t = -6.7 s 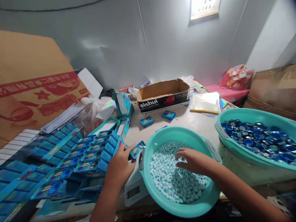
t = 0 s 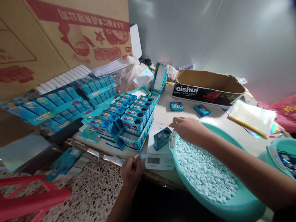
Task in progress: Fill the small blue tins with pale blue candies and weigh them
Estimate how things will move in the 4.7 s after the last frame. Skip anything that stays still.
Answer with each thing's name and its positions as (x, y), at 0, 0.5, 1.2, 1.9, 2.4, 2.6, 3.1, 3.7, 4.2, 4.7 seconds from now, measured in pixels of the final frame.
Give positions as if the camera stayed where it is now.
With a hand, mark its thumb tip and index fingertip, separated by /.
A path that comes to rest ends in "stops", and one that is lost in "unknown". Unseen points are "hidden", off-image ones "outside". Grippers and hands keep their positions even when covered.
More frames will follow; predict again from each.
right hand: (177, 128)/(172, 129) (196, 154)/(192, 153) (150, 124)/(152, 124) (150, 132)/(151, 128) (151, 129)/(153, 130) (157, 119)/(159, 121) (188, 131)/(181, 133) (203, 173)/(202, 172) (204, 167)/(207, 171) (175, 130)/(175, 136)

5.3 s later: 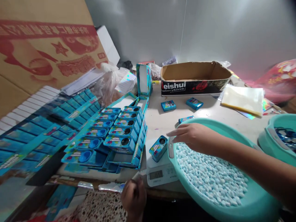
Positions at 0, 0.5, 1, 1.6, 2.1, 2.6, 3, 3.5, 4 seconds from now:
small blue tin with a round opening: (159, 148) (159, 148) (159, 148) (161, 146) (171, 147) (159, 147) (164, 151) (164, 151) (161, 148)
left hand: (139, 179)/(139, 194) (140, 179)/(139, 194) (157, 168)/(158, 175) (161, 150)/(158, 137) (162, 150)/(173, 137) (160, 151)/(155, 137) (152, 150)/(144, 138) (154, 151)/(146, 138) (158, 153)/(155, 138)
right hand: (187, 138)/(173, 147) (204, 170)/(193, 165) (203, 170)/(193, 164) (205, 173)/(193, 162) (205, 173)/(193, 162) (204, 171)/(194, 162) (205, 170)/(195, 163) (207, 168)/(199, 164) (207, 169)/(198, 164)

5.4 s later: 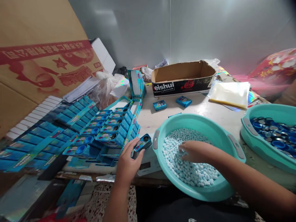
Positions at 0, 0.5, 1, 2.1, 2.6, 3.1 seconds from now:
small blue tin with a round opening: (142, 144) (140, 143) (140, 143) (94, 150) (100, 152) (95, 158)
left hand: (142, 149)/(140, 140) (136, 146)/(136, 141) (132, 146)/(132, 141) (97, 155)/(105, 141) (112, 148)/(102, 143) (109, 150)/(87, 155)
right hand: (183, 159)/(181, 154) (183, 158)/(181, 154) (184, 159)/(181, 155) (185, 161)/(180, 156) (185, 159)/(180, 155) (177, 154)/(181, 156)

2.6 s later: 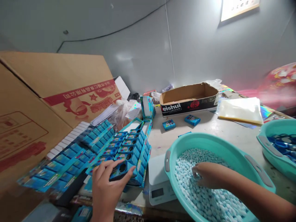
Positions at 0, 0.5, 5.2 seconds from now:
small blue tin with a round opening: (120, 170) (116, 176) (117, 157)
left hand: (129, 167)/(121, 161) (126, 170)/(110, 173) (140, 126)/(136, 127)
right hand: (202, 184)/(196, 178) (192, 176)/(197, 180) unknown

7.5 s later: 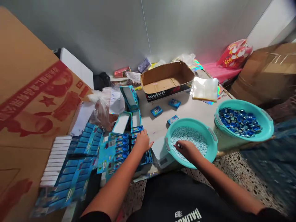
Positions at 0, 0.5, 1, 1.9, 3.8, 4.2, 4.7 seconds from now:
left hand: (152, 144)/(147, 141) (178, 162)/(175, 152) (143, 151)/(147, 149) (139, 144)/(141, 142) (138, 151)/(139, 149) (141, 142)/(137, 135) (156, 158)/(156, 150)

